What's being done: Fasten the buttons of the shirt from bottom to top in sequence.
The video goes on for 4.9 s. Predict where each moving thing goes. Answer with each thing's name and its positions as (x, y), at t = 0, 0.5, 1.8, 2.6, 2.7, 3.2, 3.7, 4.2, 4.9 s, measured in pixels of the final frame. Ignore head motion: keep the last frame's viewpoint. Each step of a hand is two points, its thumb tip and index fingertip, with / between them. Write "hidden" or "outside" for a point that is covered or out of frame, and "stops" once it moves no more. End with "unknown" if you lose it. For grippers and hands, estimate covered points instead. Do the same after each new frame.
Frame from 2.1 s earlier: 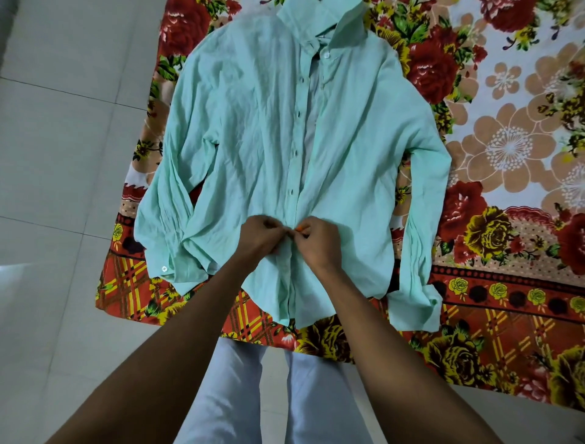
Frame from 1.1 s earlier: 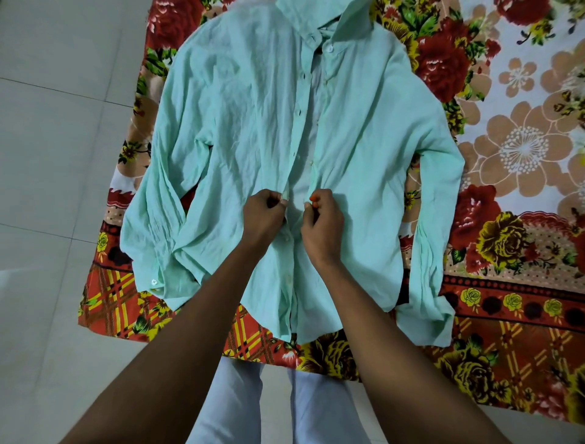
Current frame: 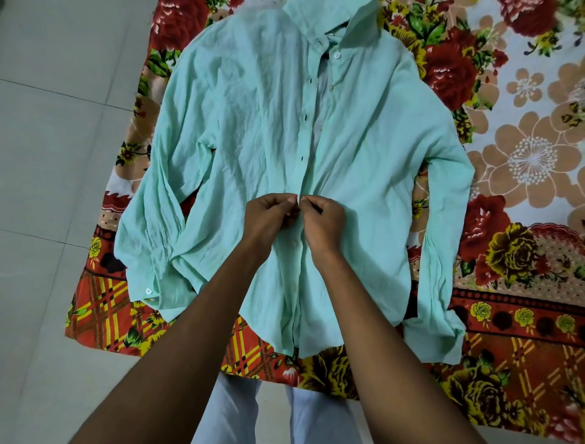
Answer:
left hand: (291, 201)/(296, 204) (291, 206)/(297, 209) (294, 159)/(294, 157) (297, 159)/(297, 162) (296, 161)/(298, 163) (323, 112)/(309, 108) (308, 108)/(309, 110) (307, 118)/(304, 108) (313, 116)/(297, 111)
right hand: (302, 201)/(295, 204) (307, 198)/(304, 201) (308, 155)/(305, 152) (308, 154)/(301, 156) (311, 157)/(307, 158) (327, 123)/(323, 123) (325, 109)/(322, 109) (318, 113)/(315, 111) (316, 110)/(314, 117)

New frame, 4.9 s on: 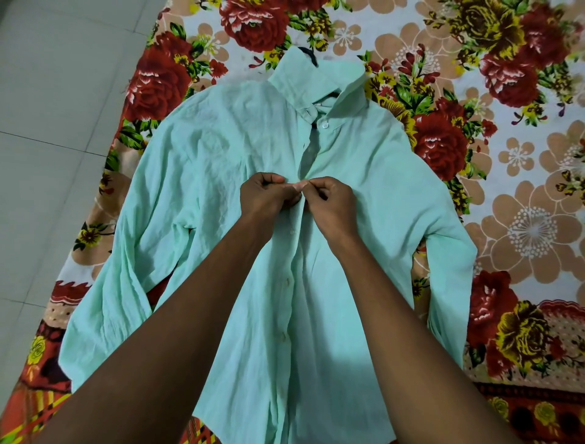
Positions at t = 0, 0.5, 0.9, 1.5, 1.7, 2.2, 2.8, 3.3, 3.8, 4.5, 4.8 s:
mint green button-up shirt: (292, 261) (291, 259) (291, 259) (290, 259) (293, 256) (293, 256) (293, 254) (293, 255) (293, 254) (296, 249) (295, 249)
left hand: (301, 191)/(284, 184) (293, 194)/(283, 184) (292, 194)/(270, 176) (313, 151)/(302, 148) (302, 145)/(297, 148) (302, 146)/(305, 151) (309, 150)/(305, 151) (307, 153)/(304, 153) (316, 119)/(314, 108) (309, 110)/(307, 119) (310, 120)/(311, 116)
right hand: (304, 184)/(301, 191) (307, 185)/(304, 192) (314, 188)/(309, 192) (319, 147)/(319, 149) (317, 147)/(315, 151) (311, 148)/(311, 145) (316, 151)/(313, 147) (313, 147)/(313, 148) (327, 123)/(323, 123) (332, 122)/(331, 118) (323, 116)/(324, 114)

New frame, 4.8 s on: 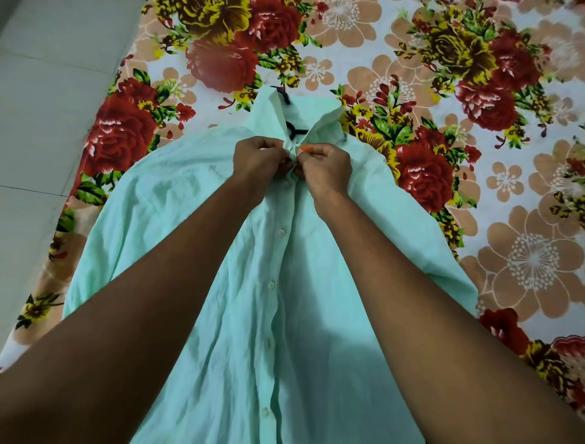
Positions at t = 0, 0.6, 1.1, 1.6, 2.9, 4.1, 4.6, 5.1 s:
mint green button-up shirt: (276, 304) (275, 302) (275, 302) (275, 301) (255, 299) (210, 376) (183, 412) (209, 377)
left hand: (285, 159)/(285, 156) (291, 153)/(288, 155) (286, 155)/(292, 158) (285, 153)/(284, 154) (102, 356)/(99, 345) outside outside outside
right hand: (298, 154)/(299, 152) (299, 146)/(301, 144) (296, 149)/(293, 146) (294, 146)/(291, 147) (148, 332)/(144, 318) outside outside outside

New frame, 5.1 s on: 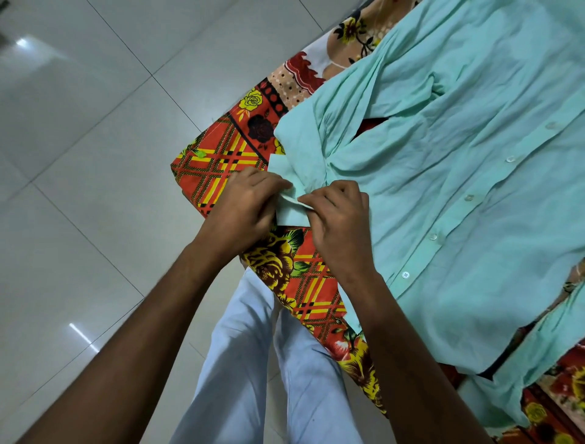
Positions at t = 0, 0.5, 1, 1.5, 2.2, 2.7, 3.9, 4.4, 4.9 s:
mint green button-up shirt: (486, 171) (487, 172) (481, 173) (479, 171) (477, 172) (475, 172) (466, 172) (482, 174) (524, 195)
left hand: (271, 197)/(284, 189) (284, 193)/(286, 191) (280, 198)/(289, 199) (273, 197)/(287, 197) (280, 187)/(292, 194) (286, 196)/(287, 190) (284, 192)/(270, 179) (274, 196)/(281, 186) (467, 274)/(484, 260)
right hand: (315, 207)/(304, 197) (300, 220)/(289, 210) (299, 206)/(296, 200) (296, 202)/(297, 194) (295, 201)/(300, 196) (302, 197)/(297, 191) (298, 191)/(299, 193) (297, 192)/(303, 203) (488, 279)/(480, 275)

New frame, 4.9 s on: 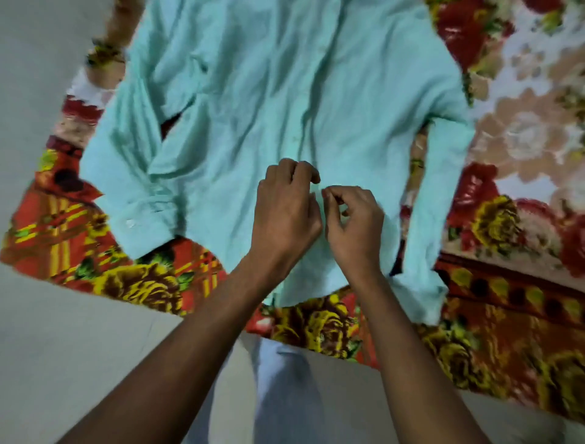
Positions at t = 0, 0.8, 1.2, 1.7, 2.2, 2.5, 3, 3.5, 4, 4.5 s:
mint green button-up shirt: (297, 114) (324, 140) (323, 159) (317, 147) (317, 145) (314, 144) (305, 143) (297, 141) (293, 137) (280, 129)
left hand: (306, 201)/(311, 182) (408, 307)/(418, 283) (419, 324)/(413, 314) (427, 319)/(427, 304) (431, 306)/(430, 298) (417, 311)/(410, 300) (412, 309)/(428, 312) (423, 313)/(419, 313) (423, 310)/(420, 311) (432, 303)/(420, 311)
right hand: (332, 195)/(327, 195) (420, 319)/(449, 309) (432, 315)/(438, 303) (435, 311)/(434, 303) (453, 319)/(453, 316) (437, 315)/(438, 312) (439, 314)/(437, 307) (440, 321)/(437, 310) (438, 316)/(437, 308) (440, 308)/(448, 305)

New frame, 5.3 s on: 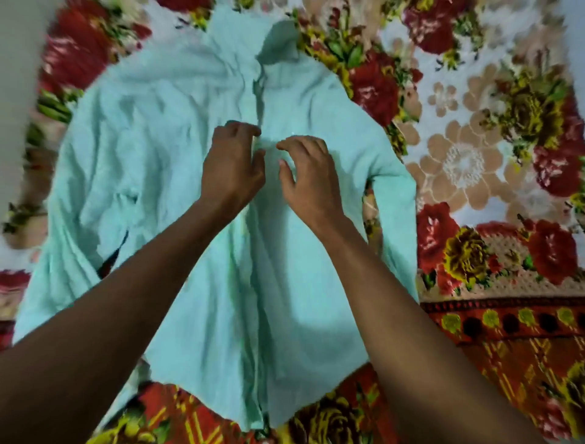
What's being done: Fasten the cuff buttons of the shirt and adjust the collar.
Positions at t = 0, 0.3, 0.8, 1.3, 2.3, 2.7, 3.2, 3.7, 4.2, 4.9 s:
mint green button-up shirt: (245, 229) (245, 229) (245, 229) (245, 229) (254, 222) (257, 223) (259, 216) (253, 218) (255, 215) (258, 220)
black plastic hanger: hidden hidden outside outside outside (258, 6) outside (252, 63) (250, 42) (248, 47)
left hand: (258, 152)/(253, 134) (243, 90)/(228, 65) (236, 90)/(222, 49) (232, 82)/(213, 46) (229, 84)/(206, 46) (229, 88)/(204, 44) (215, 59)/(191, 28) (211, 29)/(193, 10) (201, 41)/(208, 44) (192, 27)/(202, 50)
right hand: (286, 162)/(284, 148) (273, 85)/(270, 74) (251, 8)/(249, 13) outside (263, 24)/(280, 28) (267, 54)/(267, 41) (265, 54)/(266, 28) (275, 88)/(262, 65) outside (213, 35)/(209, 45)

